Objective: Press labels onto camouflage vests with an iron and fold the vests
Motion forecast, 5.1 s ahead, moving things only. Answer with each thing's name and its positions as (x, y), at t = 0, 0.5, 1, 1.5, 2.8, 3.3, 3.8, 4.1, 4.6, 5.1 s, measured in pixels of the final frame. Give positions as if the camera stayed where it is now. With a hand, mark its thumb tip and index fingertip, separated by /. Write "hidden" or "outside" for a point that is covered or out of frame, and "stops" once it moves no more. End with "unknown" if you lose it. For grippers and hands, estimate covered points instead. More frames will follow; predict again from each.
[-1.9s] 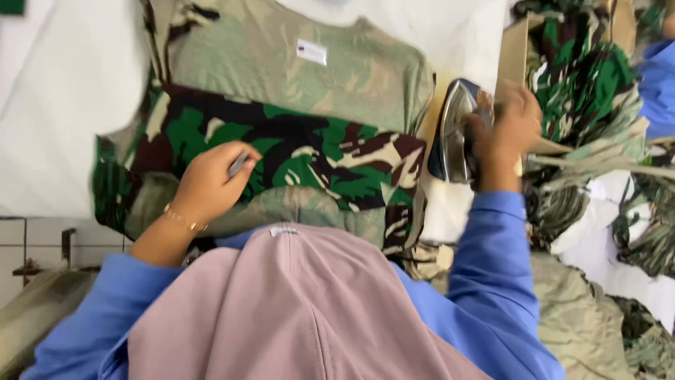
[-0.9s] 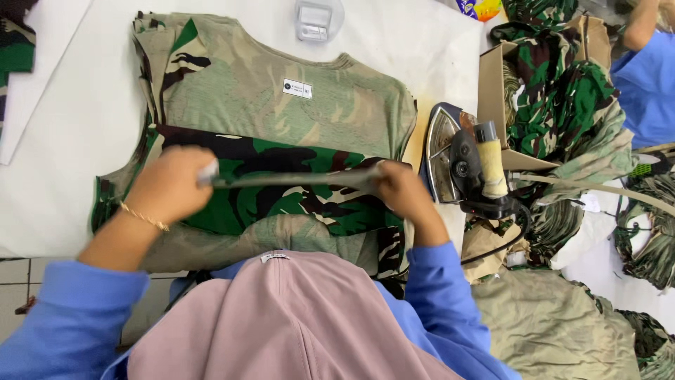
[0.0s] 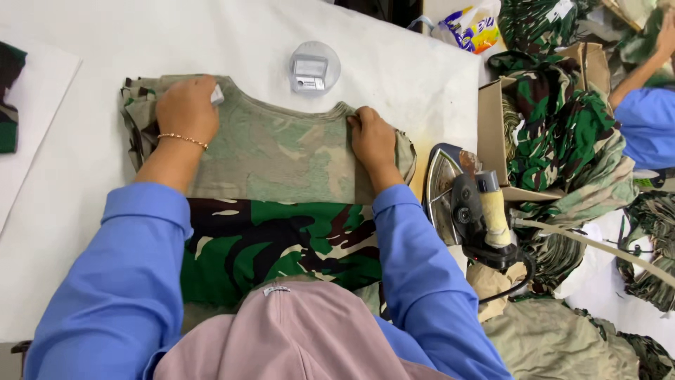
bunch of white labels: (216, 95) (268, 136) (251, 120) (242, 195) (252, 204) (247, 200) (243, 192) (260, 140) (270, 139) (271, 140)
white size label: hidden hidden hidden hidden (273, 201) (274, 197) (291, 165) (291, 140) stops
left hand: (211, 108)/(208, 97) (263, 136)/(267, 130) (247, 130)/(253, 112) (237, 182)/(248, 166) (260, 186)/(262, 188) (258, 180)/(256, 184) (245, 166)/(246, 174) (274, 150)/(267, 132) (278, 151)/(277, 130) (278, 149)/(278, 131)
right hand: (351, 119)/(359, 118) (295, 149)/(289, 126) (327, 161)/(329, 126) (259, 210)/(274, 196) (284, 195)/(285, 189) (287, 184)/(284, 180) (305, 163)/(307, 159) (297, 148)/(307, 128) (297, 150)/(304, 133) (298, 153)/(304, 133)

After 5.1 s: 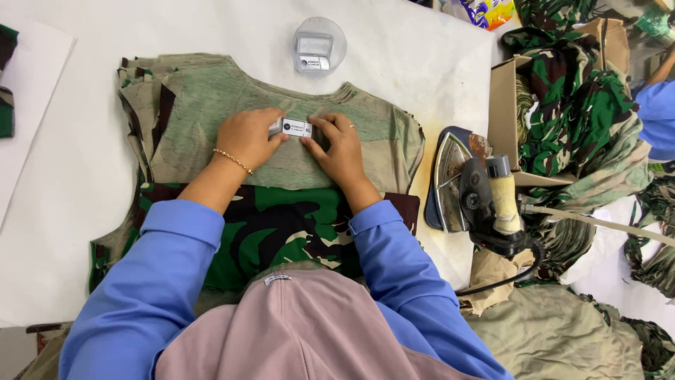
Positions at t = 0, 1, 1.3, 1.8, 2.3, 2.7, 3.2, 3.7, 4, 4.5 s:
steam iron with hose: (479, 192) (446, 186) (315, 152) (441, 185) (475, 199) stops
bunch of white labels: (275, 127) (136, 281) (176, 264) (154, 276) (277, 262) (312, 247) (167, 146) (209, 74) (242, 122) (240, 117)
camouflage vest panel: (285, 226) (285, 226) (285, 226) (285, 226) (285, 226) (272, 229) (282, 171) (287, 142) stops
left hand: (282, 136)/(282, 117) (138, 259)/(145, 248) (192, 251)/(197, 231) (189, 270)/(186, 265) (282, 265)/(285, 258) (322, 259)/(311, 244) (175, 154)/(179, 140) (184, 87)/(195, 79) (225, 110)/(227, 110) (233, 112)/(235, 107)
right hand: (303, 140)/(309, 119) (457, 163)/(473, 153) (298, 131)/(323, 108) (440, 141)/(463, 140) (367, 241)/(367, 227) (350, 233)/(353, 236) (413, 157)/(401, 138) (371, 111)/(377, 110) (325, 144)/(321, 133) (342, 141)/(339, 110)

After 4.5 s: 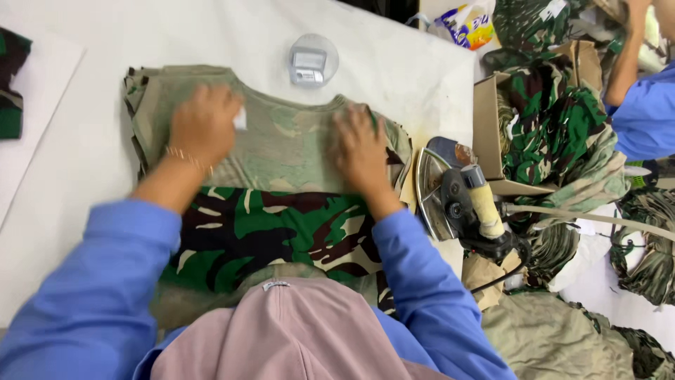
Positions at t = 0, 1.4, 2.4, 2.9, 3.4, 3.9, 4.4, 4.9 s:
steam iron with hose: (462, 204) (462, 204) (462, 204) (462, 204) (462, 204) (462, 204) (450, 190) (311, 145)
bunch of white labels: (239, 118) (262, 133) (267, 125) (266, 124) (270, 129) (207, 110) (105, 223) (152, 220)
left hand: (233, 113)/(235, 108) (270, 149)/(266, 134) (276, 138)/(278, 110) (274, 143)/(274, 119) (278, 140)/(278, 120) (227, 114)/(220, 88) (117, 210)/(126, 189) (170, 208)/(178, 191)
right hand: (336, 142)/(333, 113) (303, 135)/(309, 117) (313, 136)/(321, 116) (380, 165)/(377, 154) (297, 164)/(303, 138) (395, 168)/(413, 149) (460, 175)/(472, 165) (298, 122)/(322, 112)

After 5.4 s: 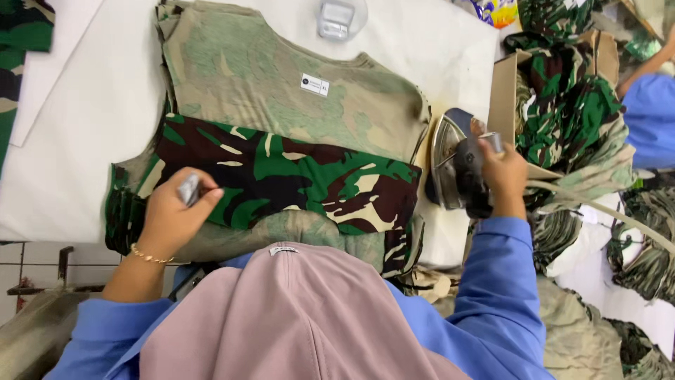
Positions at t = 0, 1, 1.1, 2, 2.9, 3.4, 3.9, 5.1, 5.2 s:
bunch of white labels: (189, 189) (249, 171) (247, 156) (229, 16) (288, 73) outside (297, 57) (271, 75) (269, 80)
camouflage vest panel: (287, 177) (289, 169) (289, 163) (294, 94) (303, 98) (287, 90) (298, 99) (299, 93) (299, 93)
left hand: (219, 196)/(213, 189) (245, 182)/(247, 174) (242, 166)/(241, 161) (229, 29)/(220, 4) (281, 83)/(293, 59) outside (285, 63)/(289, 59) (260, 72)/(273, 60) (260, 81)/(273, 68)
right hand: (475, 144)/(492, 149) (338, 222)/(350, 185) (333, 211)/(342, 184) (389, 84)/(387, 66) (358, 96)/(382, 69) (362, 91)/(377, 67) (330, 80)/(337, 76) (330, 112)/(339, 82) (361, 105)/(374, 75)

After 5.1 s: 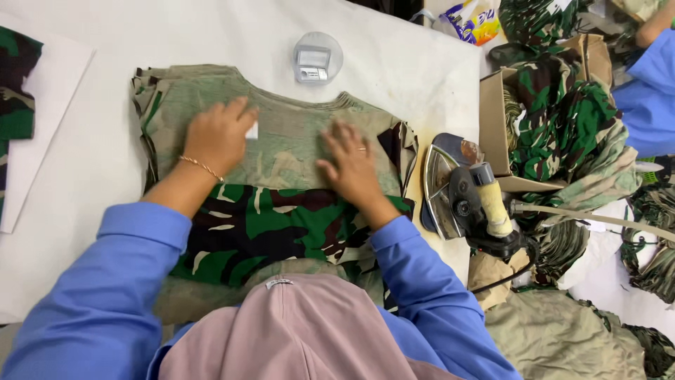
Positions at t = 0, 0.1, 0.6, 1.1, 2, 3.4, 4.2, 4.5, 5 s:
steam iron with hose: (470, 201) (470, 201) (470, 201) (470, 201) (470, 201) (463, 199) (415, 179) (308, 136) (414, 174)
bunch of white labels: (251, 130) (250, 134) (252, 185) (227, 181) (274, 133) (275, 128) (158, 192) (179, 226) (167, 243)
white size label: hidden hidden hidden (286, 179) (293, 131) stops
left hand: (240, 128)/(252, 116) (241, 136)/(253, 123) (248, 164)/(265, 162) (234, 165)/(245, 164) (282, 142)/(282, 120) (283, 141)/(281, 121) (188, 201)/(193, 174) (199, 220)/(210, 206) (187, 234)/(196, 228)
right hand: (313, 161)/(320, 130) (344, 150)/(355, 119) (271, 205)/(289, 190) (298, 182)/(300, 171) (305, 143)/(307, 124) (470, 178)/(477, 173) (426, 155)/(438, 143) (285, 113)/(309, 93) (417, 117)/(432, 128)

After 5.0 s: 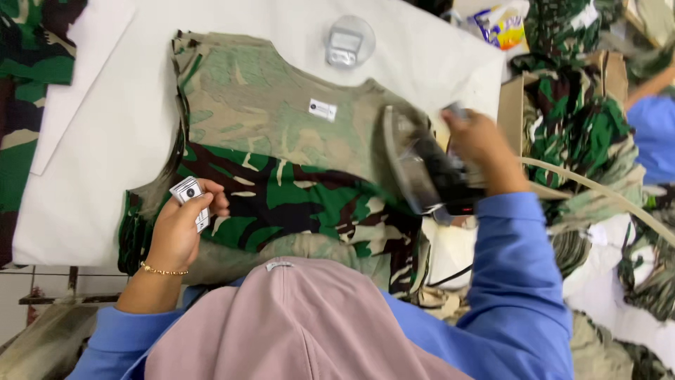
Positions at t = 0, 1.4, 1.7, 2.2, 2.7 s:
steam iron with hose: (432, 164) (481, 188) stops
bunch of white labels: (192, 201) (249, 211) (227, 234) (264, 206) (243, 89)
camouflage vest panel: (295, 198) (292, 196) (293, 198) (299, 190) (305, 132)
left hand: (212, 194)/(220, 189) (247, 217)/(247, 206) (217, 241)/(215, 238) (255, 220)/(252, 209) (231, 101)/(238, 92)
right hand: (444, 107)/(454, 120) (269, 219)/(276, 209) (327, 233)/(325, 231) (353, 226)/(351, 211) (382, 130)/(389, 126)

